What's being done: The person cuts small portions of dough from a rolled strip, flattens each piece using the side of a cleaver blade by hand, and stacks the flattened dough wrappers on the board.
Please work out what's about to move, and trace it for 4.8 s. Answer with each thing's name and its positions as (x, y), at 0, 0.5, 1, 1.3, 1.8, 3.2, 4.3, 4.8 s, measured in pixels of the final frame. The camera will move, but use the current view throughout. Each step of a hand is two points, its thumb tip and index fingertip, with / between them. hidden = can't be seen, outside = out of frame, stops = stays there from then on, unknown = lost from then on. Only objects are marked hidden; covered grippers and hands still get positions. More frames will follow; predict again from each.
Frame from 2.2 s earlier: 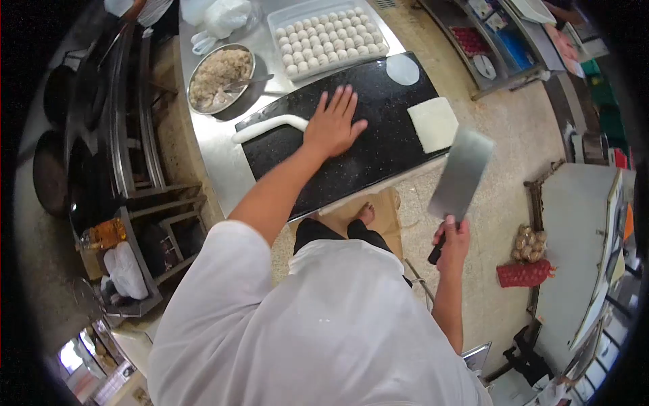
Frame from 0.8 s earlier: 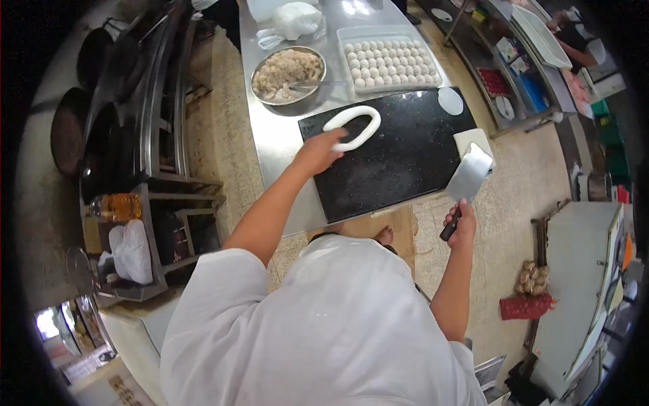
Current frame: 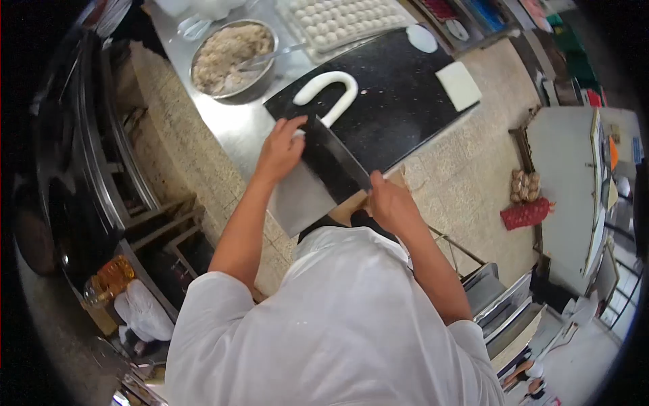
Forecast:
steel cleaver with black handle: (337, 162) (504, 152) (402, 178) (395, 162) (396, 153) (409, 164) (377, 170) (461, 141)
white dough wrapper: (299, 134) (330, 142) (358, 150) (374, 155) (372, 151) (379, 156) (389, 130) (419, 42)
left hand: (304, 134)/(302, 129) (402, 161)/(409, 133) (410, 162)/(423, 131) (409, 149)/(421, 124) (406, 151)/(425, 132) (420, 167)/(439, 147) (384, 135)/(384, 124) (411, 44)/(403, 32)
right hand: (373, 188)/(376, 184) (497, 177)/(487, 177) (413, 176)/(411, 180) (404, 162)/(406, 167) (401, 165)/(408, 163) (409, 186)/(422, 173) (393, 188)/(397, 175) (476, 169)/(478, 165)

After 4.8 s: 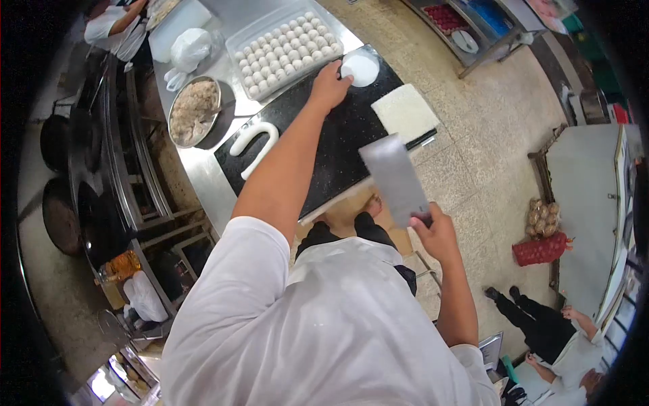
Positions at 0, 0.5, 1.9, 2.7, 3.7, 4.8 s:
steel cleaver with black handle: (396, 183) (398, 144) (399, 134) (305, 218) (319, 220) (317, 246)
left hand: (351, 72)/(345, 60) (251, 174)/(241, 167) (327, 198)/(336, 168) (308, 236)/(336, 217) (329, 232)/(355, 211) (313, 212)/(304, 195)
right hand: (412, 217)/(420, 211) (395, 168)/(394, 171) (400, 153)/(395, 161) (311, 235)/(330, 219) (319, 242)/(345, 223) (321, 279)/(339, 269)

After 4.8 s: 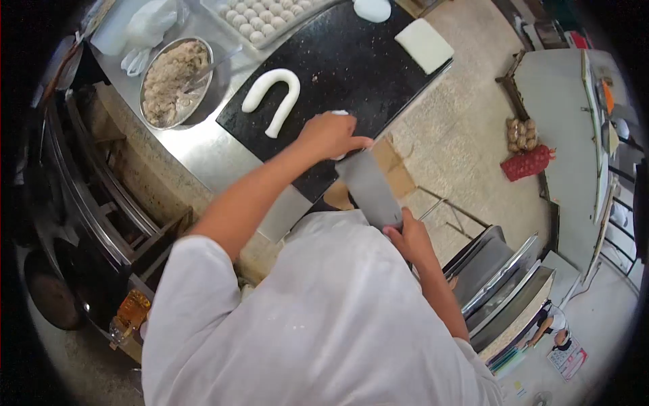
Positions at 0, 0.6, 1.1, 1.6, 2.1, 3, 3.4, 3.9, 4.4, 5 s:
steel cleaver with black handle: (370, 191) (355, 162) (453, 84) (389, 101) (295, 167) (377, 130) (361, 139) (356, 139) (360, 142) (354, 167)
white dough wrapper: (339, 122) (344, 133) (367, 9) stops
white dough wrapper: hidden hidden hidden hidden (250, 146) (305, 144) (330, 144) (329, 142) (332, 143) (333, 139)
left hand: (370, 151)/(347, 137) (346, 111)/(342, 105) (366, 41)/(350, 19) (278, 130)/(268, 121) (254, 149)/(250, 145) (375, 132)/(379, 97) (376, 122)/(388, 90) (371, 133)/(393, 110) (375, 132)/(394, 106) (366, 165)/(383, 134)
right hand: (388, 223)/(399, 207) (379, 173)/(380, 159) (465, 114)/(461, 118) (401, 137)/(402, 138) (340, 185)/(340, 179) (392, 146)/(393, 148) (371, 147)/(375, 142) (362, 166)/(375, 149) (366, 163)/(381, 144) (359, 185)/(367, 163)

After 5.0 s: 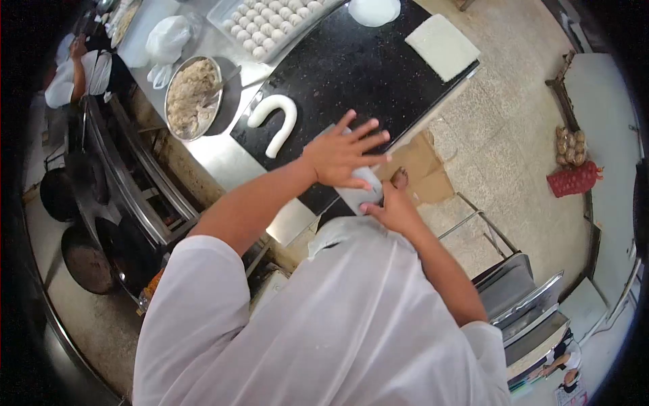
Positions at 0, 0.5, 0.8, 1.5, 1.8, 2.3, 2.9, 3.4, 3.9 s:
steel cleaver with black handle: (358, 185) (381, 169) (387, 157) (419, 145) (467, 65) (320, 155) (386, 187) (437, 83) (374, 148)
white dough wrapper: (336, 156) (337, 153) (332, 150) (369, 11) stops
left hand: (368, 184)/(390, 151) (388, 124)/(369, 101) (339, 140)/(332, 130) (351, 7)/(349, 3) (348, 95)/(338, 68) (277, 153)/(264, 149) (325, 178)/(316, 176) (380, 150)/(382, 114) (389, 130)/(399, 92)
right hand: (364, 203)/(376, 179) (380, 199)/(401, 183) (397, 202)/(413, 191) (447, 177)/(453, 167) (466, 100)/(462, 103) (352, 189)/(360, 184) (409, 225)/(415, 221) (441, 105)/(439, 115) (383, 156)/(395, 150)

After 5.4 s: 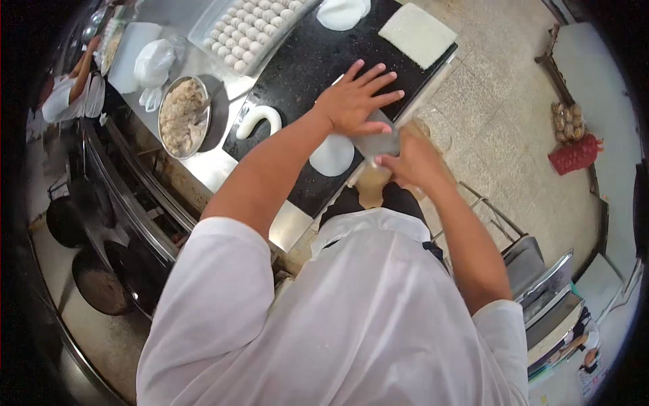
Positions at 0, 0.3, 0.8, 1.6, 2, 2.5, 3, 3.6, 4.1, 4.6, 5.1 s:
steel cleaver with black handle: (374, 134) (368, 164) (375, 198) (383, 159) (449, 55) (334, 140) (295, 192) (420, 49) (343, 179) (356, 166) (367, 154)
rolled white dough strip: (267, 112) (267, 112) (267, 112) (267, 112) (267, 112) (263, 111) (268, 125) stops
white dough wrapper: (332, 154) (328, 158) (332, 164) (345, 50) (341, 13) stops
white dough wrapper: hidden hidden hidden hidden hidden hidden (260, 174) hidden hidden (326, 170) (330, 165)
left hand: (386, 129)/(401, 94) (385, 167)/(405, 133) (356, 155)/(337, 146) (324, 29)/(321, 17) (308, 96)/(287, 74) (275, 156)/(262, 150) (256, 175)/(257, 171) (368, 142)/(365, 108) (360, 160)/(371, 126) (362, 171)/(388, 146) unknown
right hand: (384, 160)/(402, 141) (378, 185)/(397, 164) (384, 233)/(401, 220) (417, 182)/(424, 169) (447, 91)/(445, 95) (359, 175)/(365, 177) (336, 209)/(335, 199) (428, 73)/(422, 86) (358, 179)/(368, 176) (368, 190)/(384, 166) (375, 176)/(397, 144)

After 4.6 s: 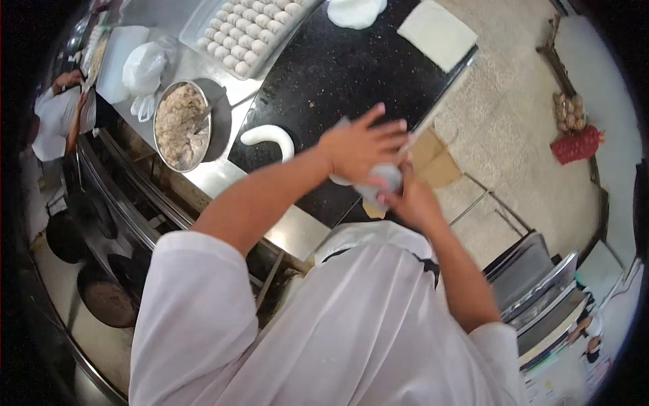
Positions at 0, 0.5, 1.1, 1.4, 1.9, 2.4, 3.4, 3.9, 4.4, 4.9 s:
steel cleaver with black handle: (373, 173) (384, 160) (393, 140) (375, 173) (390, 196) (339, 141) (433, 84) (297, 195) (470, 156) (392, 158)
rolled white dough strip: (281, 135) (281, 135) (281, 135) (281, 135) (281, 135) (281, 135) (281, 135) (272, 147) stops
white dough wrapper: (342, 179) (347, 173) (350, 164) (345, 175) (349, 168) (344, 162) (350, 14) stops
right hand: (385, 197)/(400, 171) (393, 184)/(415, 149) (404, 169)/(422, 142) (384, 199)/(400, 169) (393, 226)/(413, 206) (371, 175)/(382, 160) (437, 114)/(439, 117) (336, 216)/(340, 211) (477, 200)/(476, 196) (408, 175)/(413, 170)

